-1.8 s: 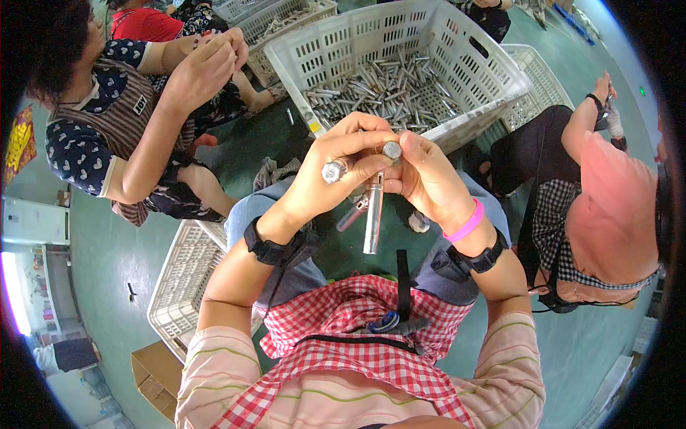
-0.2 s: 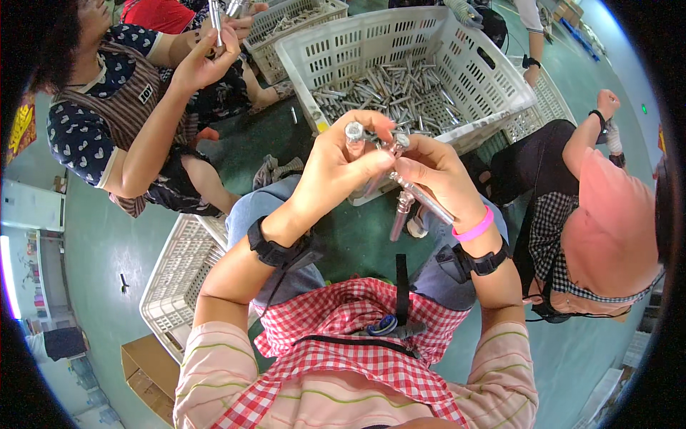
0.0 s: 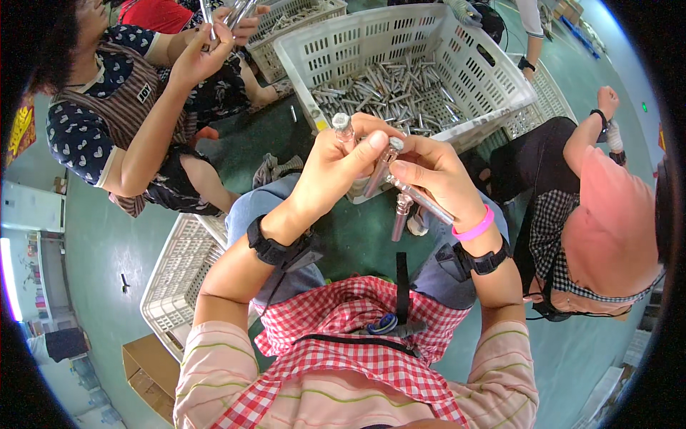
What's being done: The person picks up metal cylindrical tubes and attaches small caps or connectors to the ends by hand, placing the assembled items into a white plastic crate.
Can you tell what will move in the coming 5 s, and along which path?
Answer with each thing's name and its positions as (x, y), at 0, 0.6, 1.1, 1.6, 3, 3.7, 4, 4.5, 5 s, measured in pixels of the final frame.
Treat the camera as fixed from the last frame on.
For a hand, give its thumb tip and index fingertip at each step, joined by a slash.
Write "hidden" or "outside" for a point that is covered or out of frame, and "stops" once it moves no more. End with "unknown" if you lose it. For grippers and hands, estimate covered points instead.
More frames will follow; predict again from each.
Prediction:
silver metal tube with cap: (345, 131) (347, 136) (341, 146) (347, 152) (326, 125) (316, 149) (317, 150) (331, 159) (325, 145)
silver metal tube with cap: (382, 168) (387, 168) (382, 173) (387, 177) (378, 140) (383, 143) (384, 141) (390, 141) (387, 137)
silver metal tube with cap: (422, 199) (426, 201) (422, 201) (428, 200) (409, 119) (410, 120) (420, 117) (426, 115) (404, 116)
left hand: (380, 134)/(395, 136) (393, 152)/(396, 141) (392, 159)/(397, 136) (395, 160)/(397, 141) (370, 123)/(364, 107) (378, 136)/(353, 98) (380, 142)/(349, 104) (386, 148)/(359, 116) (386, 145)/(357, 117)
right hand: (399, 163)/(390, 156) (402, 163)/(389, 152) (403, 161)/(387, 148) (411, 152)/(390, 159) (385, 165)/(391, 160) (386, 165)/(385, 159) (389, 160)/(390, 151) (392, 158)/(395, 152) (381, 166)/(380, 167)

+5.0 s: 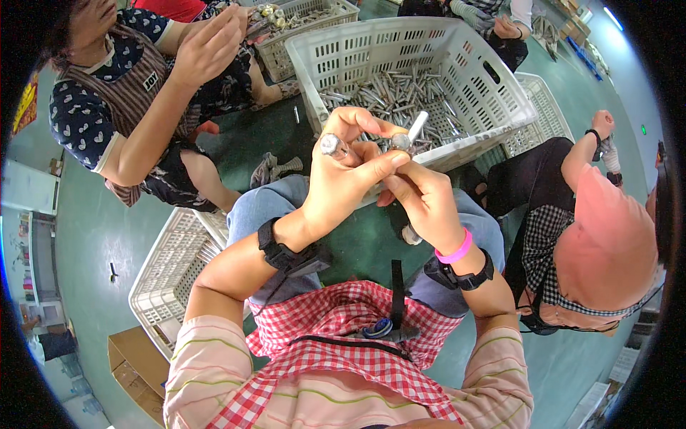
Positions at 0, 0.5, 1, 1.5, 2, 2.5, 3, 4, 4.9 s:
silver metal tube with cap: (339, 150) (328, 141) (331, 151) (332, 173) (354, 181) (345, 173) (351, 161) (351, 156) (369, 204)
silver metal tube with cap: (399, 147) (393, 151) (392, 160) (395, 157) (407, 164) (410, 160) (405, 160) (415, 162) (426, 163)
silver metal tube with cap: (416, 128) (421, 126) (399, 120) (375, 145) (381, 150) (388, 153) (378, 149) (387, 152) (381, 130)
left hand: (399, 155)/(372, 126) (380, 132)/(365, 114) (392, 152)/(368, 124) (393, 169)/(378, 124) (401, 178)/(394, 129) (394, 162)/(387, 107) (400, 163)/(392, 120) (404, 163)/(397, 119) (393, 177)/(410, 135)
right hand: (389, 175)/(388, 176) (391, 169)/(393, 164) (389, 178)/(380, 174) (428, 166)/(388, 176) (427, 147)/(399, 185) (430, 147)/(407, 183) (427, 148)/(404, 190) (430, 155)/(412, 201) (411, 163)/(403, 156)

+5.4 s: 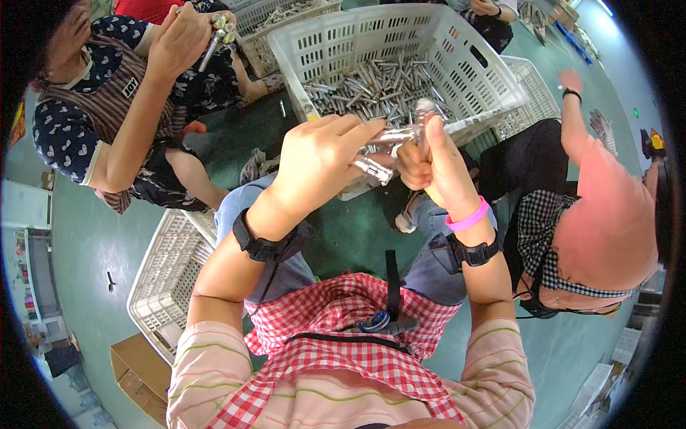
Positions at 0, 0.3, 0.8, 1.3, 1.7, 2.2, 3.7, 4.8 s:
silver metal tube with cap: (367, 166) (370, 171) (356, 170) (326, 160) (319, 139) (340, 133) hidden hidden
silver metal tube with cap: (424, 127) (413, 125) (420, 134) (448, 124) (412, 131) hidden (388, 122) (396, 108)
silver metal tube with cap: (391, 135) (388, 152) (396, 159) (387, 166) (367, 130) (339, 98) hidden hidden
silver metal tube with cap: hidden (387, 205) (381, 222) (352, 244) (371, 208) (387, 141) hidden hidden
left hand: (376, 150)/(377, 125) (380, 167)/(371, 154) (392, 178)/(379, 172) (369, 182)/(379, 202) (364, 141)/(404, 125) (375, 128)/(379, 117) (218, 260)/(215, 268) (178, 205)/(189, 194)
right hand: (433, 117)/(425, 158) (412, 128)/(405, 146) (442, 124)/(417, 167) (463, 113)/(442, 154) (430, 120)/(407, 140) (395, 137)/(376, 119) (392, 130)/(385, 129) (379, 136)/(373, 126)

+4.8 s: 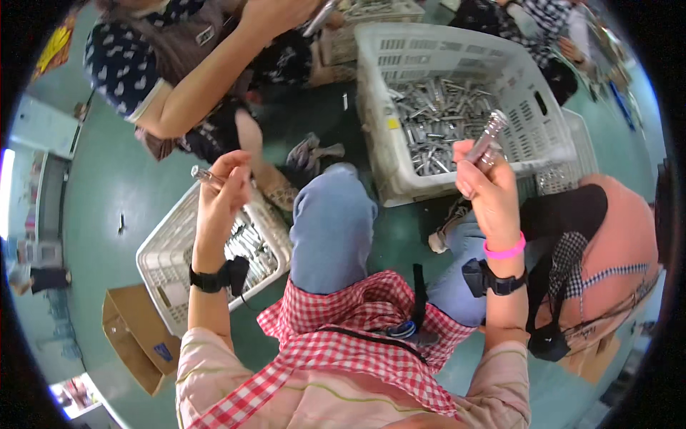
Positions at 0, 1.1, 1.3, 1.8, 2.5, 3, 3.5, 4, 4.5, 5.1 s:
silver metal tube with cap: (485, 139) (546, 188) (542, 195) (548, 192) (544, 191) (540, 178) (543, 162) (545, 141) (541, 149) (549, 142)
silver metal tube with cap: (212, 179) (510, 159) (510, 172) (521, 182) (513, 183) (513, 169) (513, 154) (515, 135) (513, 138) (521, 130)
left hand: (238, 168)/(251, 160) (521, 181)/(522, 165) (519, 189)/(513, 172) (527, 162)/(532, 155) (525, 169)/(532, 169) (525, 152)/(529, 159) (522, 137)/(526, 148) (520, 123)/(524, 121) (519, 122)/(525, 131) (525, 118)/(523, 113)
right hand: (465, 160)/(460, 149) (517, 181)/(512, 167) (511, 189)/(508, 170) (521, 188)/(511, 173) (515, 188)/(505, 174) (512, 175)/(506, 161) (514, 159)/(505, 148) (519, 138)/(509, 129) (511, 146)/(508, 139) (516, 137)/(512, 136)

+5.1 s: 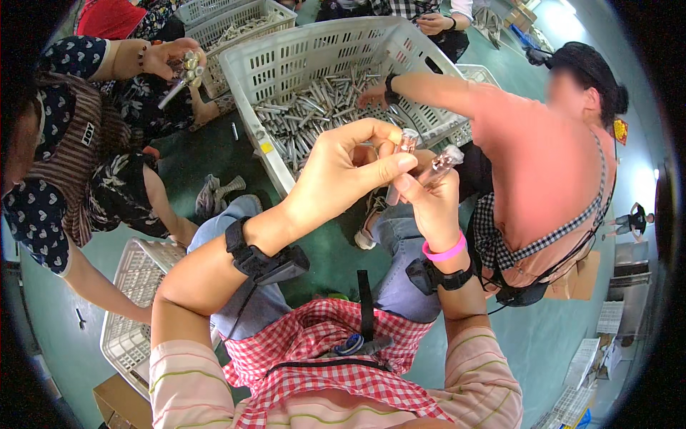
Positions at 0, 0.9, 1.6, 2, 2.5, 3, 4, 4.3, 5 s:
silver metal tube with cap: (438, 168) (434, 164) (434, 148) (423, 153) (422, 150) (431, 142) stops
silver metal tube with cap: (401, 166) (394, 164) (393, 151) (388, 144) (387, 144) (401, 135) (396, 132) stops
left hand: (403, 156)/(402, 143) (394, 135)/(412, 149) (394, 136)/(405, 124) (390, 127)/(404, 133) (387, 129)/(403, 130) (394, 140)/(403, 123) (384, 127)/(400, 123) (386, 130)/(402, 123) (385, 136)/(399, 125)
right hand: (395, 176)/(391, 172) (392, 170)/(408, 193) (392, 157)/(383, 151) (384, 159)/(385, 146) (381, 160)/(380, 139) (392, 145)/(389, 130) (389, 147)/(392, 147) (386, 145)/(385, 133) (384, 145)/(388, 142)

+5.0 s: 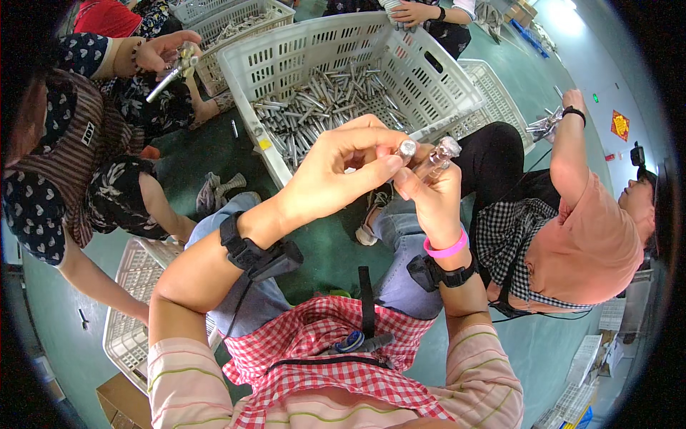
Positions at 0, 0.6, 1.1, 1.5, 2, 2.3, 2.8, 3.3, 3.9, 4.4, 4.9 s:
left hand: (394, 161)/(408, 147) (393, 160)/(405, 149) (396, 166)/(406, 146) (391, 168)/(406, 148) (390, 172)/(407, 149) (393, 179)/(409, 150) (391, 174)/(402, 147) (395, 172)/(402, 147) (395, 170)/(404, 146) (397, 175)/(407, 148) (401, 178)/(406, 150)
right hand: (392, 168)/(396, 164) (390, 165)/(410, 179) (423, 148)/(401, 129) (420, 162)/(397, 131) (414, 165)/(395, 135) (412, 164)/(399, 135) (412, 165)/(393, 131) (409, 161)/(391, 133) (407, 160)/(392, 131) (415, 164)/(392, 128) (414, 162)/(392, 129)

